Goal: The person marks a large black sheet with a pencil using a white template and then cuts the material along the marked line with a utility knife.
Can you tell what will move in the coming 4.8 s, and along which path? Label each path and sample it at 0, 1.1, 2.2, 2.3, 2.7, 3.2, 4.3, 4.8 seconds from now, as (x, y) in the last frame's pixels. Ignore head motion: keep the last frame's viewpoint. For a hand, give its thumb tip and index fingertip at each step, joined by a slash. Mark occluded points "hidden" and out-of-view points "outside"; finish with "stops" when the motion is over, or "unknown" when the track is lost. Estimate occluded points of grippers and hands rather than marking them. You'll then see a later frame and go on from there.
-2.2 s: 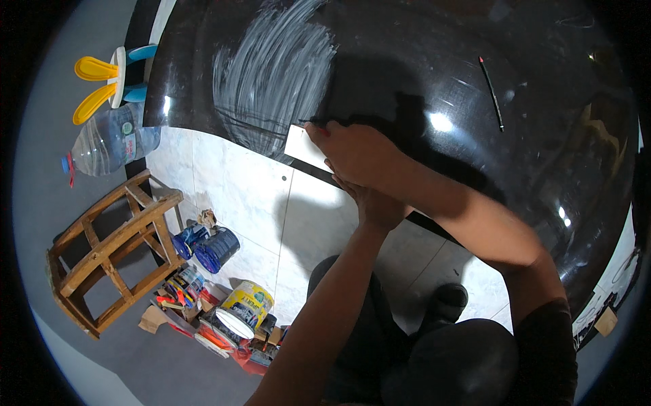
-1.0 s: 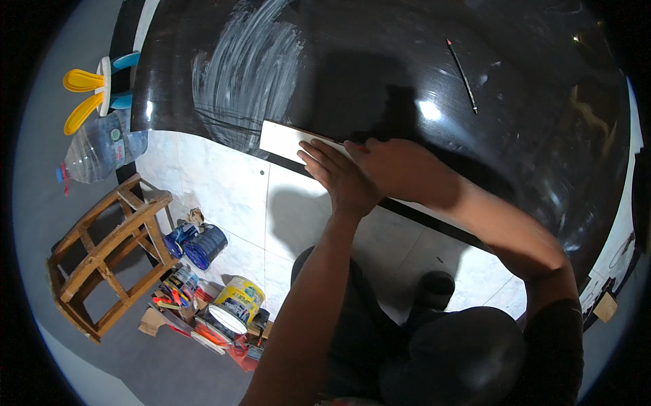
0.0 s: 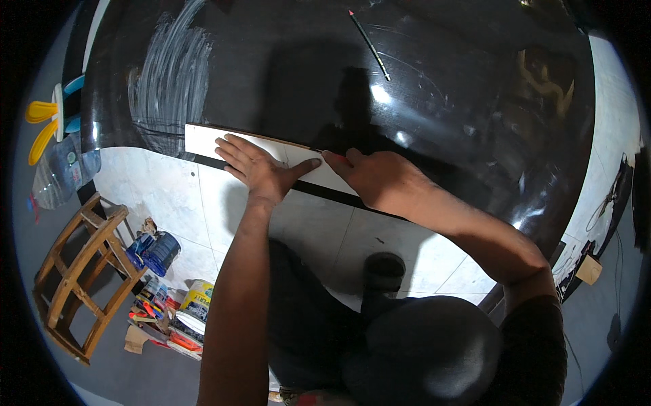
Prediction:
white template board: (283, 160) (293, 160) (300, 161) (298, 162) (302, 161) (303, 162) stops
red utility knife: (341, 157) (408, 180) (406, 177) (405, 178) (404, 177) (409, 179) (447, 198) (444, 200)
left hand: (312, 164)/(231, 138) (309, 161)/(228, 137) (364, 168)/(286, 139) (370, 172)/(283, 141) (370, 175)/(282, 142) (371, 173)/(283, 142) (370, 172)/(282, 142) (366, 175)/(282, 144)
right hand: (368, 179)/(332, 151) (426, 198)/(397, 171) (425, 199)/(422, 195) (421, 199)/(417, 192) (421, 199)/(399, 171) (430, 199)/(406, 172) (463, 213)/(438, 187) (458, 223)/(439, 191)

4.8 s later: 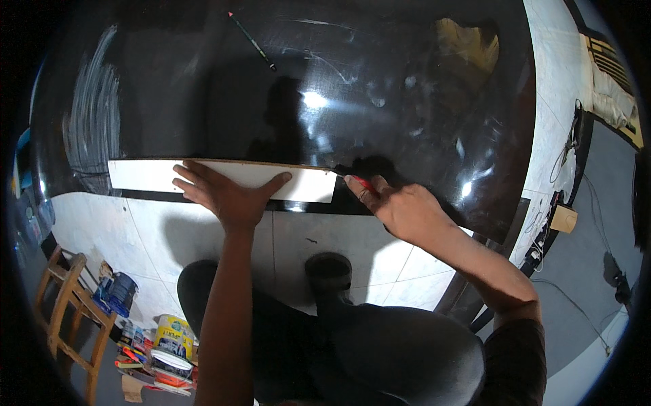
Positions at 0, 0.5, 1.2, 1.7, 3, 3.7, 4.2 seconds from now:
white template board: (216, 177) (217, 177) (219, 178) hidden (292, 189) (377, 194) (400, 197)
right hand: (388, 204)/(356, 174) (390, 205)/(355, 177) (388, 198)/(356, 173) (387, 196)/(356, 173) (391, 197)/(357, 172) (375, 211)/(368, 198) (379, 217)/(376, 207)

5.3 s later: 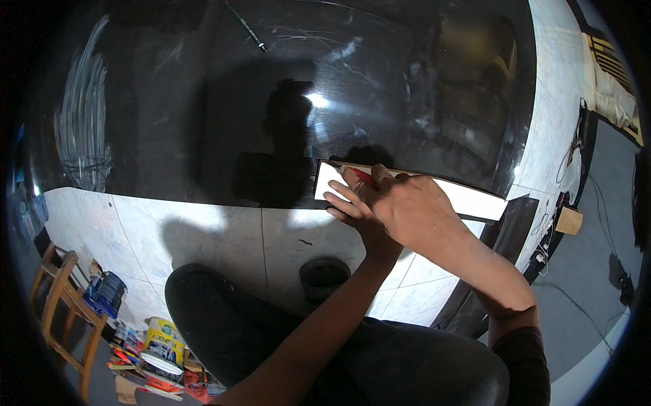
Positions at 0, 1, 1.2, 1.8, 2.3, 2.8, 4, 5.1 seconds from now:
red utility knife: (362, 176) (338, 173) (338, 171) (359, 168) (537, 169) (502, 148) (500, 184) (496, 188)
right hand: (376, 198)/(374, 179) (350, 212)/(353, 197) (339, 207)/(343, 179) (378, 198)/(350, 164) (523, 181)/(527, 180) (494, 163)/(500, 156) (483, 193)/(487, 194) (482, 192)/(483, 190)

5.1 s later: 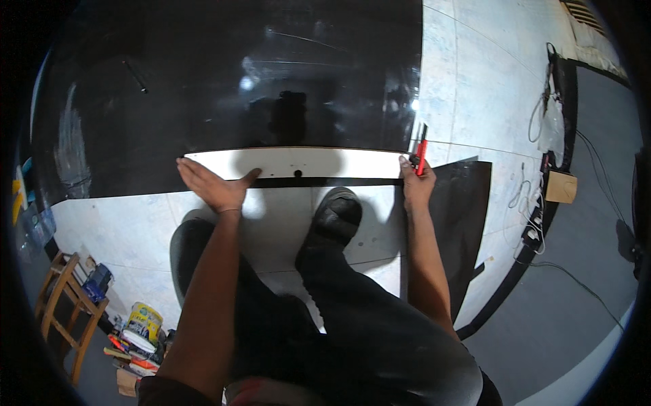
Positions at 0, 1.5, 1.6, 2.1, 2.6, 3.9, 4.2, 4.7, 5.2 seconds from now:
right hand: (402, 159)/(406, 157) (402, 160)/(409, 155) (402, 158)/(409, 155) (403, 160)/(410, 156) (409, 161)/(416, 159) (414, 159)/(419, 158) (414, 158)/(421, 160) (411, 159)/(417, 161) (404, 157)/(412, 158)

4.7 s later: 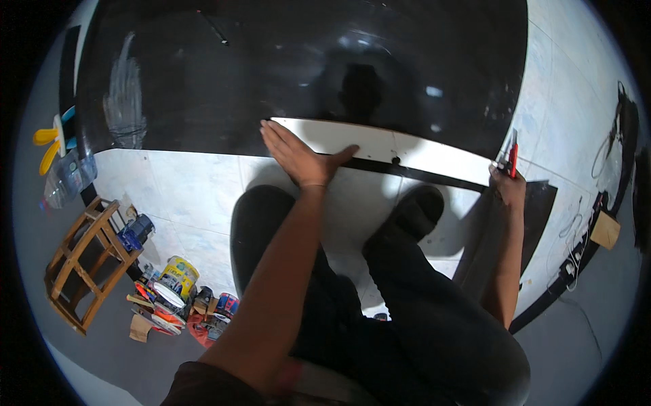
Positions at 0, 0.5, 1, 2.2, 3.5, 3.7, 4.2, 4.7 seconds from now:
right hand: (490, 166)/(495, 169) (486, 163)/(493, 166) (487, 161)/(496, 164) (509, 160)/(523, 155) (405, 168)/(422, 136) (396, 170)/(413, 133) (391, 164)/(399, 132) (390, 165)/(400, 131)

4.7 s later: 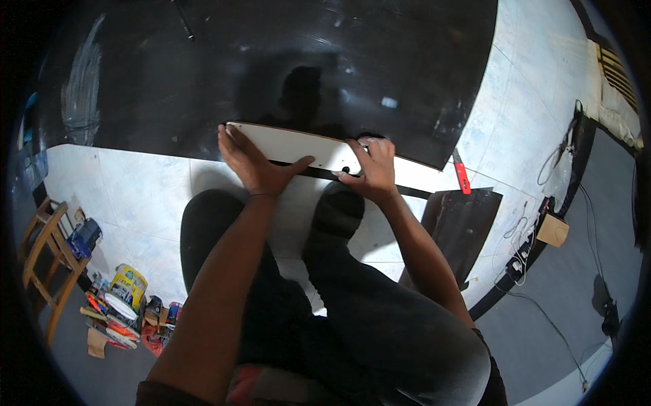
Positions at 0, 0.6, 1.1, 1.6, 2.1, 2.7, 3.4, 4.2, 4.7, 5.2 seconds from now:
left hand: (306, 157)/(230, 125) (299, 155)/(228, 128) (326, 150)/(253, 123) (333, 152)/(256, 125) stops
right hand: (339, 174)/(351, 142) (339, 176)/(347, 142) (336, 169)/(343, 134) (405, 173)/(435, 160) (419, 191)/(441, 167) (421, 193)/(446, 173) (424, 192)/(443, 172) (435, 175)/(434, 173) stops

